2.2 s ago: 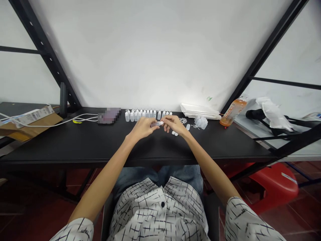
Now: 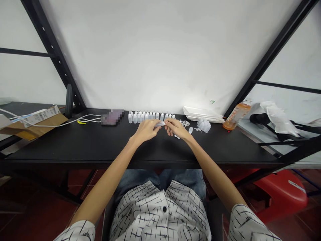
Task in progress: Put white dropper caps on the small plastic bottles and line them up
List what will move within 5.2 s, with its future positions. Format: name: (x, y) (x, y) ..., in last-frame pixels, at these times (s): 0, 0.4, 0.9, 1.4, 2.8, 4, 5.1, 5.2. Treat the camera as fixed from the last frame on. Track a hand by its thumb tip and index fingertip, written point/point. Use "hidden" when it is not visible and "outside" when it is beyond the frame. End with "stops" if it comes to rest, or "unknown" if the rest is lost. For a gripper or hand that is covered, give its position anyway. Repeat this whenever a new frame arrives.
left hand: (159, 127)/(161, 125) (161, 126)/(161, 124) (160, 126)/(161, 125) (162, 125)/(163, 126) (164, 120)/(162, 114) (164, 121)/(162, 121) stops
right hand: (163, 121)/(166, 127) (163, 122)/(165, 125) (163, 122)/(166, 127) (164, 118)/(169, 127) (170, 117)/(171, 116) (168, 120)/(167, 120) stops

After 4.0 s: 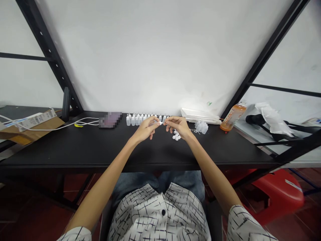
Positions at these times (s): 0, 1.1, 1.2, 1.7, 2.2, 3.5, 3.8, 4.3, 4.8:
small translucent plastic bottle: (156, 124) (156, 124) (156, 124) (155, 125) (155, 125) (158, 121) (152, 122) (149, 121) (148, 122)
white dropper cap: (160, 123) (160, 123) (160, 123) (159, 124) (159, 125) (160, 117) (152, 117) (149, 118) (148, 117)
left hand: (162, 123)/(160, 123) (161, 123)/(159, 124) (161, 123)/(159, 124) (160, 124)/(159, 124) (161, 125)/(158, 126) (144, 116)/(144, 121) (144, 124)/(142, 130) (144, 128)/(141, 133) (145, 130)/(143, 134)
right hand: (166, 122)/(165, 122) (166, 122)/(165, 123) (165, 123)/(165, 123) (165, 123)/(165, 123) (163, 125)/(163, 125) (163, 114)/(162, 115) (155, 115)/(152, 116) (151, 115)/(149, 116) (156, 111)/(155, 112)

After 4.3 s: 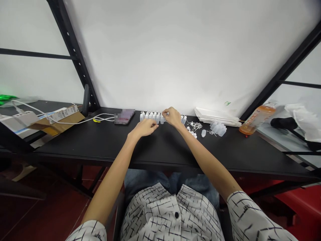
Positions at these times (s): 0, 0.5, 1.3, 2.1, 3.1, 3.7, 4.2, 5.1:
small translucent plastic bottle: (204, 133) (204, 133) (204, 133) (203, 132) (171, 123) (170, 125) (168, 126) (171, 129)
left hand: (158, 126)/(155, 131) (159, 128)/(156, 132) (159, 130)/(156, 133) (159, 130)/(156, 133) (170, 124)/(170, 123) (169, 121)/(166, 124) (169, 121)/(166, 125) (174, 125)/(169, 129)
right hand: (164, 114)/(162, 114) (170, 110)/(168, 110) (215, 113)/(214, 113) (200, 129)/(202, 129) (167, 113)/(170, 119) (169, 121)/(168, 128) (204, 124)/(202, 124) (202, 117)/(201, 118)

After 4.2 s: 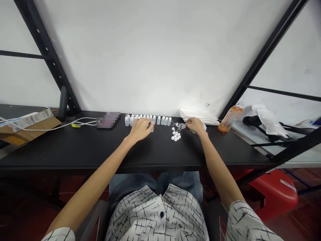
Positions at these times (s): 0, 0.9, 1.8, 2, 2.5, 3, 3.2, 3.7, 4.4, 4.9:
small translucent plastic bottle: (152, 128) (155, 130) (158, 131) (158, 132) (159, 132) (159, 130) (159, 131) (158, 122) stops
short white string: (185, 123) (185, 121) (162, 124) (160, 127) (159, 127) hidden hidden hidden hidden hidden
left hand: (154, 122)/(151, 126) (159, 127)/(154, 131) (162, 129)/(158, 133) (162, 130)/(157, 134) (163, 130)/(157, 135) (163, 131)/(159, 134) (162, 131)/(161, 132) (163, 124)/(161, 118) (164, 124)/(159, 121) (163, 127)/(159, 123)
right hand: (188, 124)/(186, 124) (185, 117)/(184, 119) (162, 123)/(163, 124) (160, 126)/(160, 127) (160, 127)/(159, 128) (161, 128)/(160, 129) (161, 128)/(160, 128) (161, 123)/(159, 121) (161, 124)/(160, 123) (161, 126)/(161, 124)

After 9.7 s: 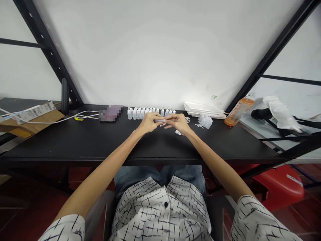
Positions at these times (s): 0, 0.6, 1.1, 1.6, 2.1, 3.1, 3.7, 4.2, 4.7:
small translucent plastic bottle: (160, 121) (162, 119) (161, 119) (156, 117) (155, 115) (158, 119) (159, 121) stops
white dropper cap: hidden hidden hidden hidden (178, 118) (171, 116) (164, 120) stops
left hand: (164, 122)/(166, 120) (164, 121)/(165, 121) (162, 120)/(166, 119) (160, 118)/(159, 114) (160, 114)/(158, 116) (163, 122)/(160, 122) (164, 123)/(161, 124) (166, 125)/(166, 124) (166, 124)/(165, 124)
right hand: (164, 121)/(165, 120) (164, 119)/(163, 119) (165, 119)/(166, 119) (176, 113)/(174, 114) (179, 118)/(178, 118) (173, 115)/(172, 116) (165, 120)/(165, 120) (163, 119)/(167, 125) (163, 120)/(165, 120)

